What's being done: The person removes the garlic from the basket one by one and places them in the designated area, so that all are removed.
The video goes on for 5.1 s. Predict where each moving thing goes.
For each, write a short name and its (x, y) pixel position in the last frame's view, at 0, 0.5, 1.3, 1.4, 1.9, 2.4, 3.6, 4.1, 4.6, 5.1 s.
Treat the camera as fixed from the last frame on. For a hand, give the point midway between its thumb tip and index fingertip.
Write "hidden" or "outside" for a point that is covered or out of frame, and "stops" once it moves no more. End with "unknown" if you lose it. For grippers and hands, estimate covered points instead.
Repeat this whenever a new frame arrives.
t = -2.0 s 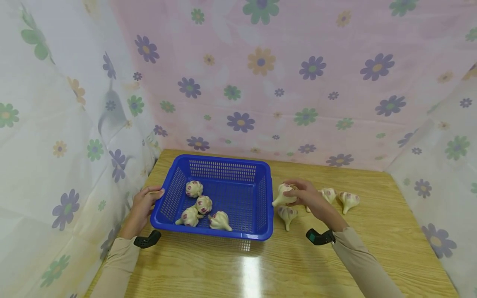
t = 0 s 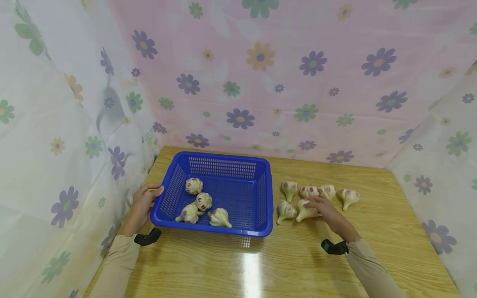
white garlic bulb with purple marks: (306, 209) (307, 212) (315, 218) stops
right hand: (312, 201) (311, 204) (318, 211) (318, 212) (320, 210) (318, 195) (251, 191) (237, 198) (228, 205) (223, 215)

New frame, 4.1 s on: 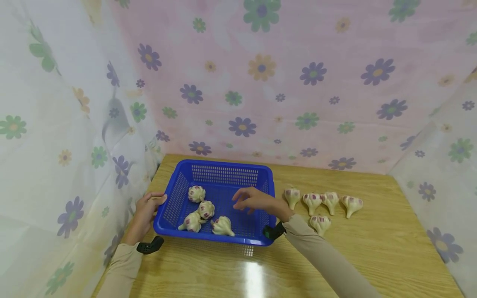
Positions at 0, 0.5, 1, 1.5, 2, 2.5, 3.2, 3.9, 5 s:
white garlic bulb with purple marks: (222, 226) (222, 226) (221, 226) (222, 227) (228, 220) (240, 213) (253, 214) (268, 208) (287, 210)
right hand: (240, 205) (231, 213) (226, 223) (227, 226) (233, 220) (245, 213) (258, 213) (275, 206) (294, 206)

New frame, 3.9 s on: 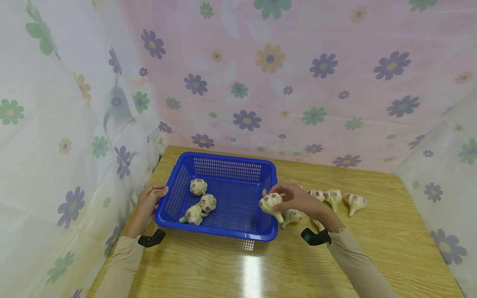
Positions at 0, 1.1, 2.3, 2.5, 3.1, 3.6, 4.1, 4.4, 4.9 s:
white garlic bulb with purple marks: (271, 204) (291, 208) (312, 216) (321, 215) (350, 215) (356, 223) (343, 222) (342, 221) (351, 227)
right hand: (278, 203) (298, 203) (322, 212) (330, 211) (360, 212) (364, 221) (352, 220) (351, 219) (355, 215)

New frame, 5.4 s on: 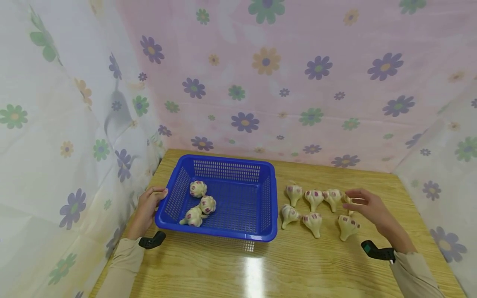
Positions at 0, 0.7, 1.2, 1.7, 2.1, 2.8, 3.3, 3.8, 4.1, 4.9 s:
white garlic bulb with purple marks: (208, 204) (208, 204) (208, 204) (208, 204) (208, 204) (206, 207) (206, 207) (221, 201) (234, 195) (268, 196)
right hand: (352, 199) (305, 193) (264, 190) (232, 195) (218, 204) (212, 207) (208, 208) (226, 202) (239, 198) (272, 197)

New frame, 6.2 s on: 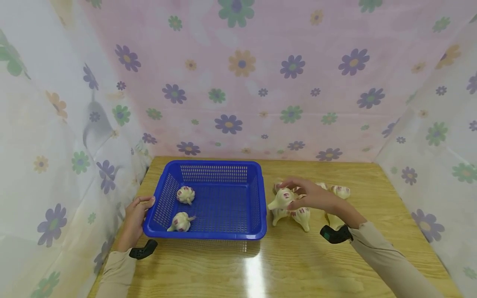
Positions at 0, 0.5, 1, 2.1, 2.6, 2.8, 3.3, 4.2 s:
white garlic bulb with purple marks: (284, 199) (294, 198) (318, 197) (360, 216) (354, 221) (350, 219) stops
right hand: (290, 197) (302, 195) (325, 193) (365, 210) (360, 215) (355, 214) (353, 210) (347, 195)

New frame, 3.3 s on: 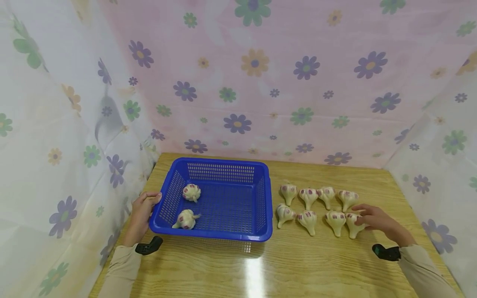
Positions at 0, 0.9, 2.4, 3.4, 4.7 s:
white garlic bulb with purple marks: (192, 193) (192, 193) (192, 193) (190, 193) (205, 196)
right hand: (361, 216) (356, 201) (236, 187) (194, 190) (209, 195)

